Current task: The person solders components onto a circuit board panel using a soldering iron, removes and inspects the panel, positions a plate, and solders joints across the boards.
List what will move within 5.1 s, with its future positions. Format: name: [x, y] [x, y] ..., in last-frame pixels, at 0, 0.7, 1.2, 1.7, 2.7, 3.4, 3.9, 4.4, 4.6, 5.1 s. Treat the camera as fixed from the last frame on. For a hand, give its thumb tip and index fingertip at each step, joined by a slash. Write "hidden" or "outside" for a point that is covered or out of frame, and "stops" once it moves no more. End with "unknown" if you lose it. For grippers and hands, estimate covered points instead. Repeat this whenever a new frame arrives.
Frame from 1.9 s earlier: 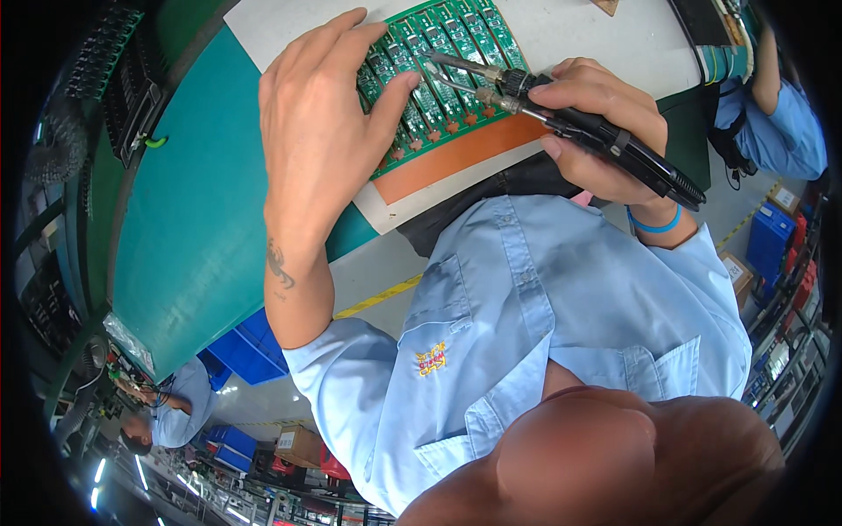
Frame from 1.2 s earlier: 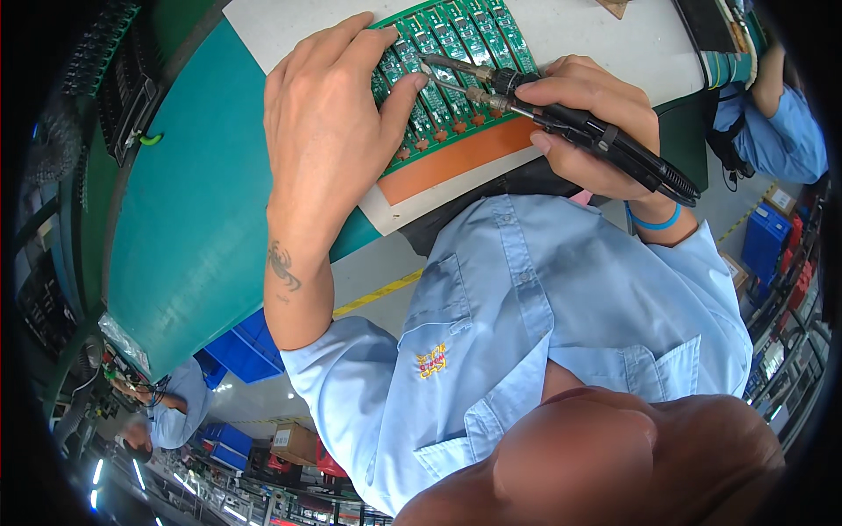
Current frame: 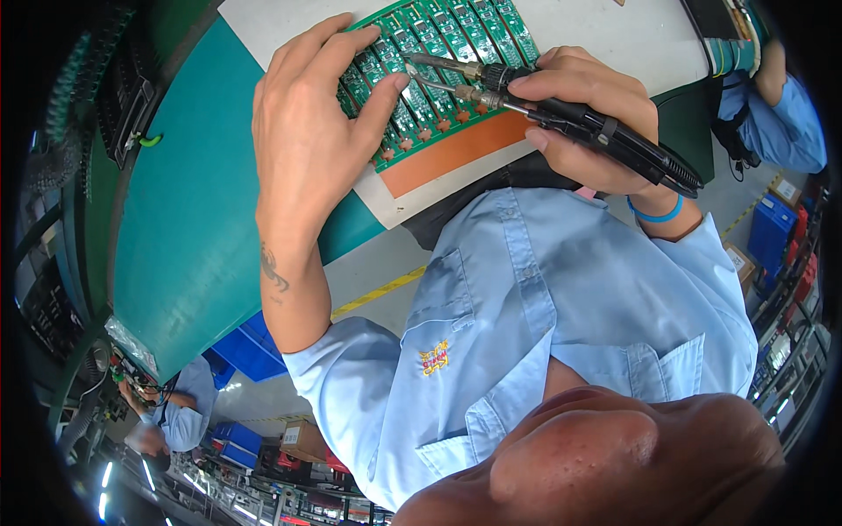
green circuit board panel: [428, 74] [432, 73] [435, 71] [437, 72] [439, 72] [446, 71] [443, 68] [446, 67] stops
black soldering iron: [566, 114] [562, 111] [572, 119] [554, 114] [563, 125] [549, 119] [560, 118] [538, 114] stops
right hand: [540, 138]/[513, 92] [541, 134]/[508, 88] [539, 142]/[514, 97] [530, 140]/[496, 95] [537, 152]/[507, 108] [525, 143]/[489, 99] [532, 140]/[498, 98] [516, 140]/[477, 102] stops

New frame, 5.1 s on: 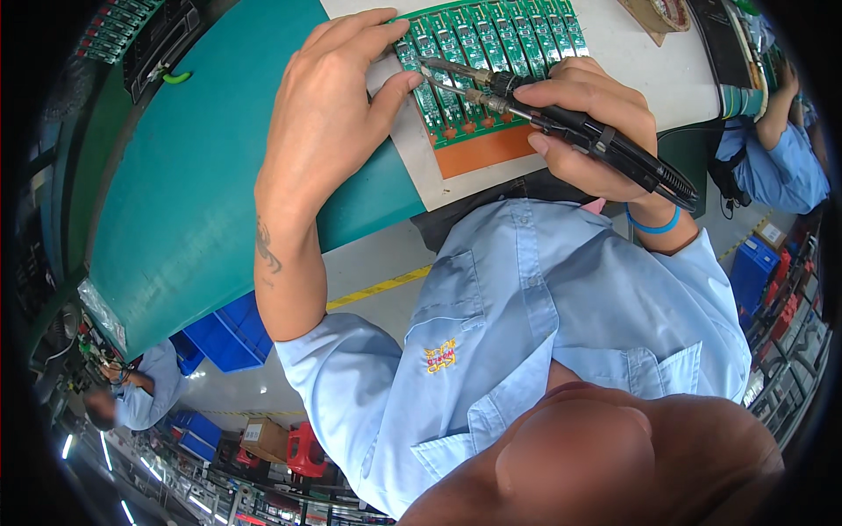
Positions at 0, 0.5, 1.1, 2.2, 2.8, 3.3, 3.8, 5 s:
green circuit board panel: [489, 70] [480, 67] [442, 48] [455, 56] [449, 56] [430, 57] [400, 41] [398, 44]
black soldering iron: [568, 122] [698, 114] [620, 81] [637, 142] [655, 124] [652, 90] [657, 87] [583, 138]
orange and metal support plate: [489, 143] [500, 127] [451, 82] [467, 119] [461, 121] [419, 98] [355, 59] [365, 72]
left hand: [400, 77]/[404, 27] [382, 82]/[380, 35] [535, 149]/[532, 102] [497, 65]/[524, 33] [493, 67]/[522, 33] [507, 116]/[523, 55] [403, 124]/[355, 64] [357, 2]/outside
right hand: [542, 141]/[515, 103] [648, 96]/[661, 62] [589, 63]/[600, 29] [611, 155]/[610, 111] [625, 127]/[633, 83] [609, 73]/[624, 39] [621, 89]/[630, 50] [570, 168]/[550, 121]

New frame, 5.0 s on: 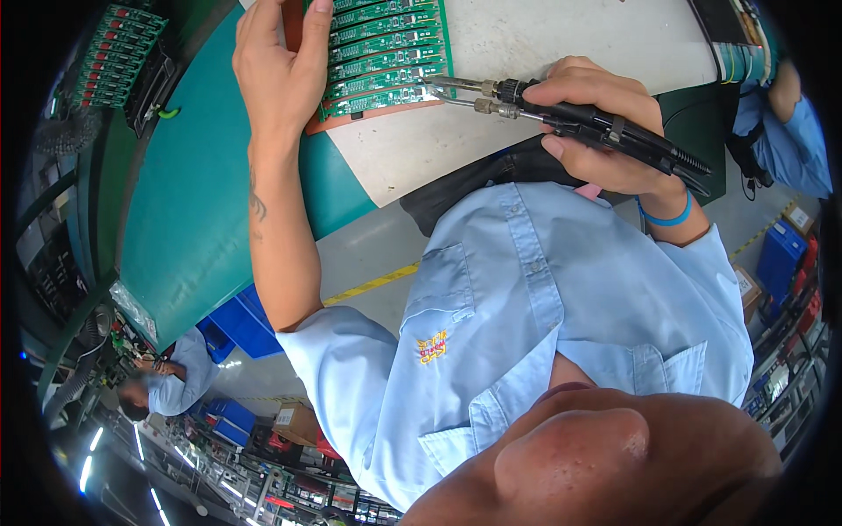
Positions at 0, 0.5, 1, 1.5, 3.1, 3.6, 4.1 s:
green circuit board panel: [375, 39] [382, 40] [385, 38] [387, 38] stops
black soldering iron: [568, 116] [571, 121] [574, 124] [583, 111] [585, 98] [697, 54] [586, 83]
left hand: [320, 9]/outside [343, 11]/outside [343, 12]/outside [340, 14]/outside [348, 15]/outside unknown
right hand: [559, 149]/[526, 101] [561, 151]/[529, 107] [556, 151]/[530, 108] [558, 140]/[534, 93] [566, 127]/[540, 77] [653, 50]/[670, 11] [560, 111]/[536, 59]

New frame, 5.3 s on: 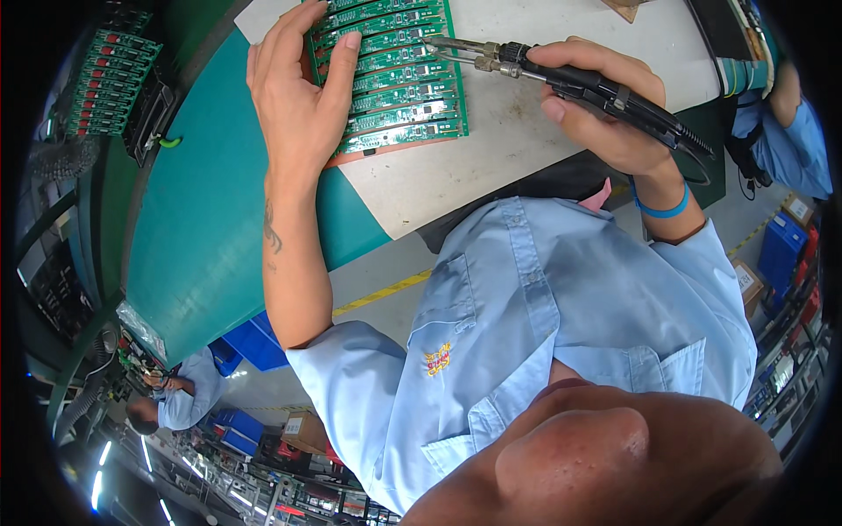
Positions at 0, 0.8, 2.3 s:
black soldering iron: [576, 83] [678, 81] [580, 106]
left hand: [354, 35]/[326, 3] [338, 23]/outside unknown
right hand: [550, 110]/[527, 59] [624, 79]/[632, 26] [558, 133]/[536, 79]

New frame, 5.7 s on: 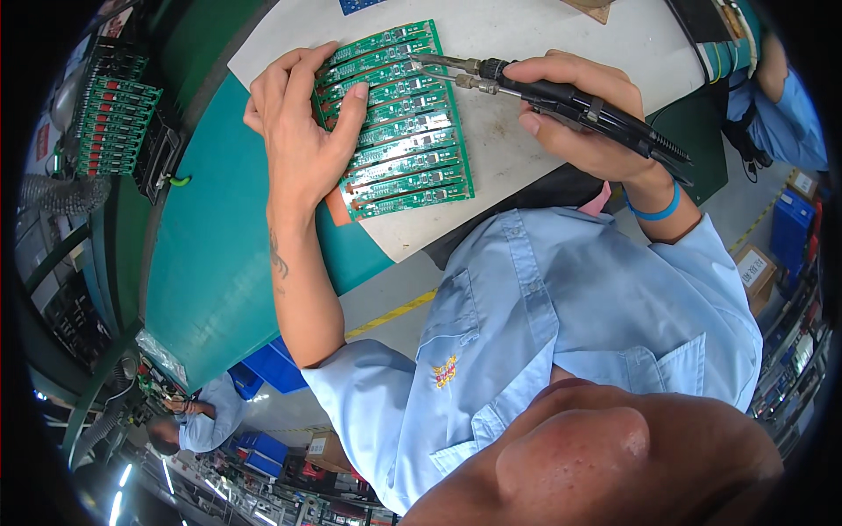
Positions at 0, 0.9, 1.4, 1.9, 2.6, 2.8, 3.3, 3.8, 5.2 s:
green circuit board panel: [397, 121] [395, 122] [399, 123] [400, 122] [361, 123] [232, 109] outside hidden hidden
black soldering iron: [555, 99] [563, 87] [553, 85] [555, 84] [642, 34] [635, 29] [638, 27] outside [639, 43]
orange and metal support plate: [362, 147] [361, 149] [364, 151] [363, 150] [356, 128] [356, 128] [356, 128] [356, 128] [458, 38]
green circuit board panel: [117, 126] [117, 126] [117, 126] [117, 126] [117, 126] [117, 126] [117, 126] [131, 110] [214, 130]
left hand: [364, 92]/[340, 50] [363, 94]/[340, 52] [367, 95]/[344, 53] [367, 94]/[344, 51] [250, 103]/[254, 94] [151, 148]/[154, 145] [183, 23]/[178, 29] [96, 122]/[95, 113] [193, 190]/[190, 178]
right hand: [530, 124]/[507, 79] [541, 114]/[524, 63] [531, 114]/[507, 66] [534, 111]/[513, 62] [608, 35]/outside [600, 40]/outside [628, 41]/[642, 9] [647, 6]/outside [568, 79]/[536, 41]

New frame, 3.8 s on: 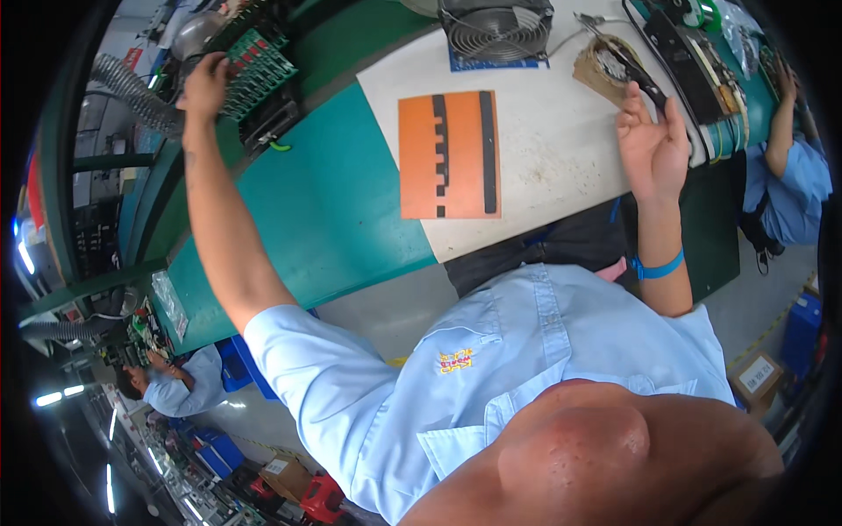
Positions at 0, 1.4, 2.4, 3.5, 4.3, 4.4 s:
black soldering iron: [641, 79] [643, 118] stops
orange and metal support plate: [449, 155] [532, 107] [539, 110] [575, 111] [524, 185] [520, 186]
green circuit board panel: [253, 74] [329, 120] [479, 147] [507, 117] [506, 143] [504, 146]
left hand: [220, 65]/[220, 57] [293, 157]/[291, 149] [468, 140]/[460, 124] [524, 140]/[495, 115] [431, 118]/[471, 122] [433, 121]/[470, 125]
right hand: [664, 99]/[644, 82] [596, 144]/[579, 116] [548, 122]/[551, 66] [578, 141]/[578, 91] [548, 156]/[544, 138] [547, 163]/[543, 144]

